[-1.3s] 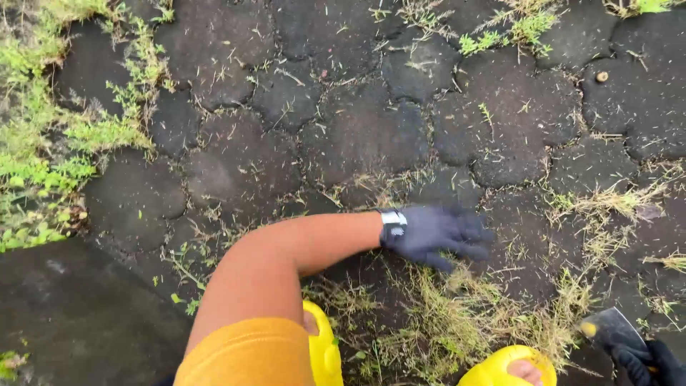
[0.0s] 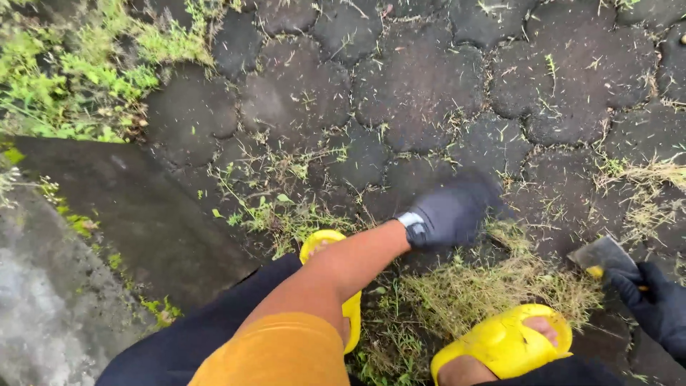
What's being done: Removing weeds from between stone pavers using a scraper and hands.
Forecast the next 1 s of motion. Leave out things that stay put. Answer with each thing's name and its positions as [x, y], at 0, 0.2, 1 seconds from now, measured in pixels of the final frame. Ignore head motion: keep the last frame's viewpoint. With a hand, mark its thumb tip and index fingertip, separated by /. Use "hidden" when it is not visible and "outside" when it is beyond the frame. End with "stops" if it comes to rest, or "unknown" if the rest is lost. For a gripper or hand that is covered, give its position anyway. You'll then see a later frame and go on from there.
left hand: [449, 222]/[486, 198] [458, 206]/[476, 174] [431, 157]/[442, 152]
right hand: [613, 279]/[632, 281] [623, 275]/[635, 271] [614, 284]/[618, 280]

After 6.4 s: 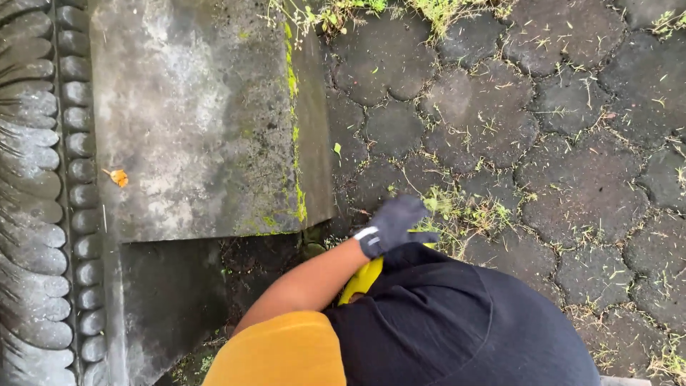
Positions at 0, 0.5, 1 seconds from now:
bunch of leafy green weeds: [461, 214] [440, 208] [440, 208]
left hand: [432, 222]/[423, 215] [390, 188]/[376, 160] [379, 172]/[372, 147]

